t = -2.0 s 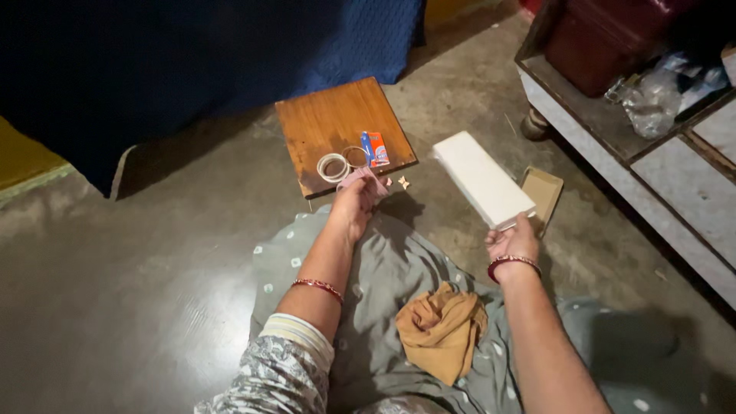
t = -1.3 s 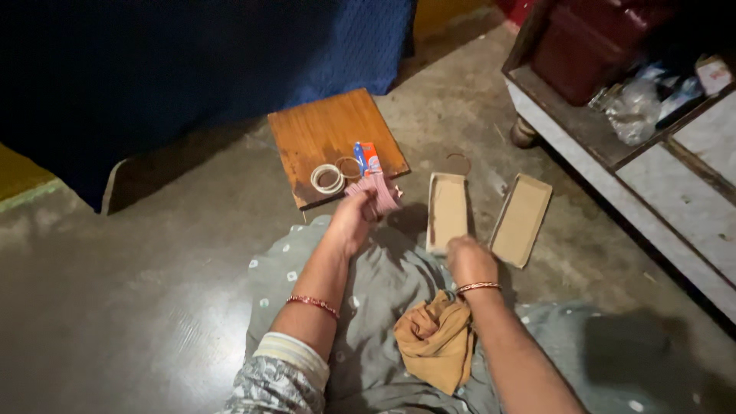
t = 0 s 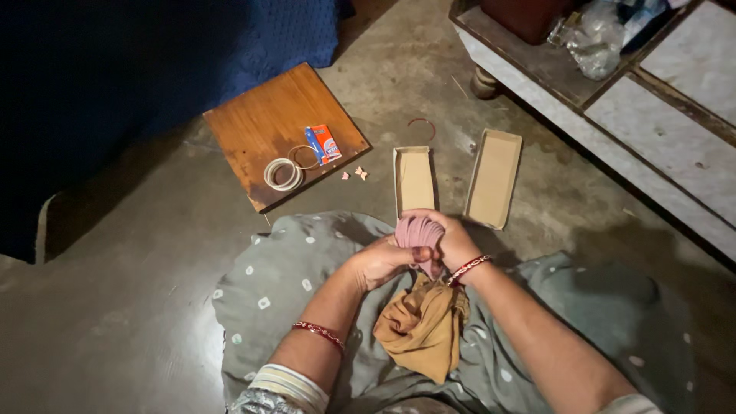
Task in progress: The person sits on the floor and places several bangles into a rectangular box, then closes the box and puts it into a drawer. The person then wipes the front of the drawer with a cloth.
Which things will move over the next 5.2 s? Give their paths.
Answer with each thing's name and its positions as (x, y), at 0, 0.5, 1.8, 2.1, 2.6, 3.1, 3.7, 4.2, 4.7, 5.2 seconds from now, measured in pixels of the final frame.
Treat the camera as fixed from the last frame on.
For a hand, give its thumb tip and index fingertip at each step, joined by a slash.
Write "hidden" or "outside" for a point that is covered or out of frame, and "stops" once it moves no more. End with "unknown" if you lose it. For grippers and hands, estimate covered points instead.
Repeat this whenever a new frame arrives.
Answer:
bunch of pink bangles: (419, 236) (413, 245) (368, 214) (403, 256) (356, 192) (397, 211) (401, 211) (401, 211) (377, 215) (398, 233)
stack of pink bangles: hidden hidden hidden hidden hidden hidden hidden hidden (418, 181) (413, 166)
left hand: (430, 252)/(438, 255) (424, 260)/(432, 250) (356, 199)/(371, 197) (409, 271)/(417, 263) (359, 188)/(371, 180) (406, 224)/(417, 212) (409, 230)/(421, 210) (410, 227)/(417, 215) (398, 222)/(403, 217) (424, 240)/(421, 247)
right hand: (423, 240)/(409, 219) (422, 248)/(410, 232) (445, 336)/(440, 287) (411, 252)/(391, 223) (424, 257)/(414, 249) (434, 220)/(433, 201) (421, 232)/(422, 224) (421, 233)/(424, 226) (421, 198)/(425, 195) (416, 181)/(417, 184)

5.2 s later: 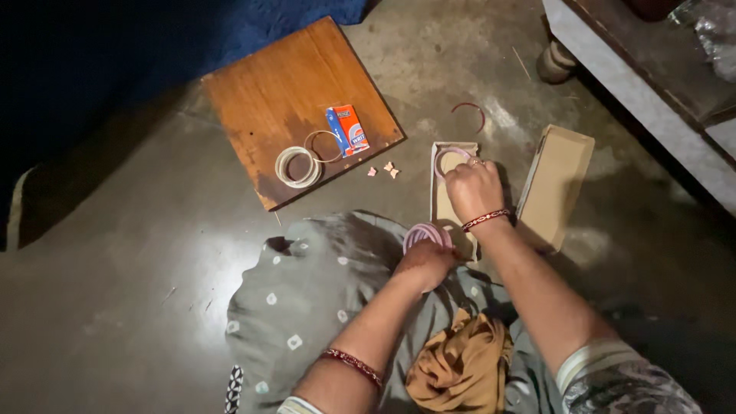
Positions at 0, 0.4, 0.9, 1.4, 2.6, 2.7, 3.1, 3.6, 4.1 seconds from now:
bunch of pink bangles: (427, 239) (420, 242) (435, 212) (431, 223) (415, 221) (416, 222) (418, 224) (439, 223) (439, 247)
left hand: (457, 252)/(452, 257) (449, 262)/(450, 257) (441, 215)/(466, 209) (443, 234)/(467, 217) (445, 225)/(453, 229) (447, 225)/(456, 230) (449, 228)/(453, 233) (425, 202)/(458, 201) (444, 244)/(479, 238)
right hand: (455, 181)/(456, 185) (453, 176)/(455, 177) (494, 178)/(498, 164) (459, 240)/(456, 231) (461, 173)/(461, 177) (461, 174)/(461, 176) (455, 173)/(458, 175) (477, 181)/(480, 170) (452, 267)/(452, 255)

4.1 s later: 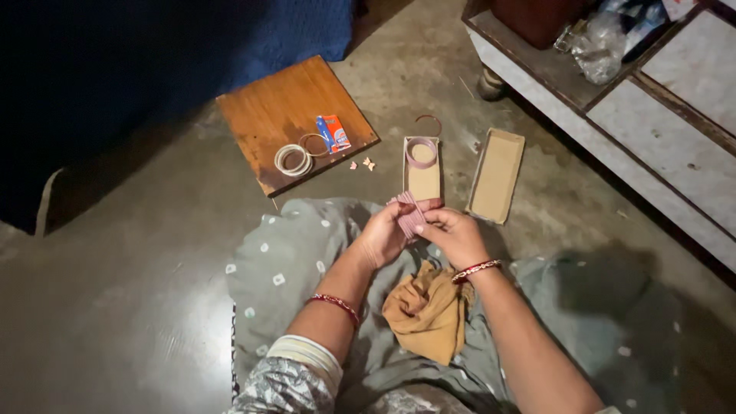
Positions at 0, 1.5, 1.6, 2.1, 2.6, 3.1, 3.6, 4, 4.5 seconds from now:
bunch of pink bangles: (408, 214) (395, 216) (394, 215) (394, 217) (393, 214) (380, 201) (407, 212) (423, 203) (418, 204)
left hand: (411, 207)/(438, 205) (414, 219)/(420, 222) (416, 218)/(422, 219) (418, 221)/(422, 224) (413, 215)/(413, 217) (393, 198)/(408, 193) (410, 204)/(433, 211) (410, 218)/(418, 208) (413, 218)/(419, 214)
right hand: (419, 229)/(419, 221) (421, 203)/(424, 204) (422, 200)/(424, 202) (416, 200)/(421, 197) (417, 197)/(415, 188) (402, 217)/(403, 212) (399, 238)/(403, 236) (416, 223)/(420, 220) (414, 229)/(418, 223)

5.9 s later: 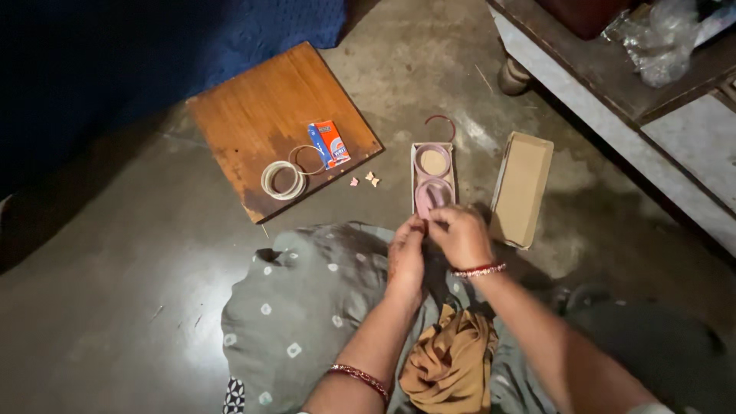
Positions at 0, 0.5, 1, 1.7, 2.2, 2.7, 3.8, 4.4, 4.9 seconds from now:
bunch of pink bangles: (432, 201) (433, 192) (433, 192) (442, 178) (431, 228) (433, 224) (439, 216) stops
left hand: (416, 228)/(422, 217) (427, 234)/(426, 228) (428, 235)/(429, 229) (421, 231)/(429, 228) (403, 218)/(424, 230) (427, 243)/(430, 244) (431, 251)/(426, 240) stops
right hand: (429, 222)/(433, 215) (434, 215)/(437, 217) (432, 214)/(435, 213) (441, 200)/(446, 199) (441, 239)/(436, 239) (437, 239)/(435, 240) (441, 227)/(441, 230) (436, 232)/(434, 230) (435, 224)/(436, 229)

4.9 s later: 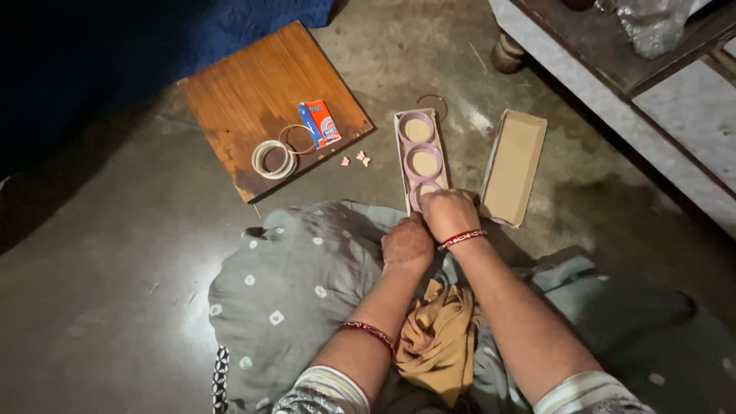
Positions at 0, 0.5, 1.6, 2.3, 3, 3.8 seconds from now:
left hand: (420, 229)/(416, 223) (419, 230)/(415, 224) (415, 225)/(408, 211) (424, 247)/(418, 229) (430, 274)/(422, 268) (315, 162)/(303, 156)
right hand: (427, 204)/(429, 209) (422, 208)/(423, 213) (434, 207)/(434, 186) (439, 222)/(430, 210) (411, 223)/(419, 187) (407, 215)/(407, 182)

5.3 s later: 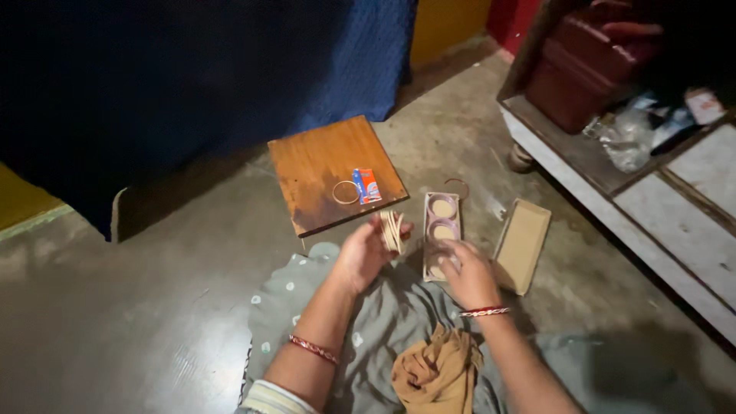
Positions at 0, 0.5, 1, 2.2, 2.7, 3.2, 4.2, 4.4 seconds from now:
bunch of cream bangles: (391, 231) (425, 264) (435, 306) (442, 300) (444, 277) (439, 293) (438, 307) (439, 298)
left hand: (376, 216)/(401, 214) (427, 286)/(443, 265) (444, 296)/(449, 305) (444, 295)/(450, 305) (434, 278)/(439, 287) (440, 290)/(441, 302) (443, 288)/(448, 299) (443, 287)/(446, 295)
right hand: (443, 259)/(446, 239) (448, 293)/(463, 252) (449, 294)/(436, 267) (453, 294)/(445, 286) (441, 284)/(432, 283) (451, 294)/(437, 282) (453, 293)/(448, 289) (453, 291)/(442, 277)

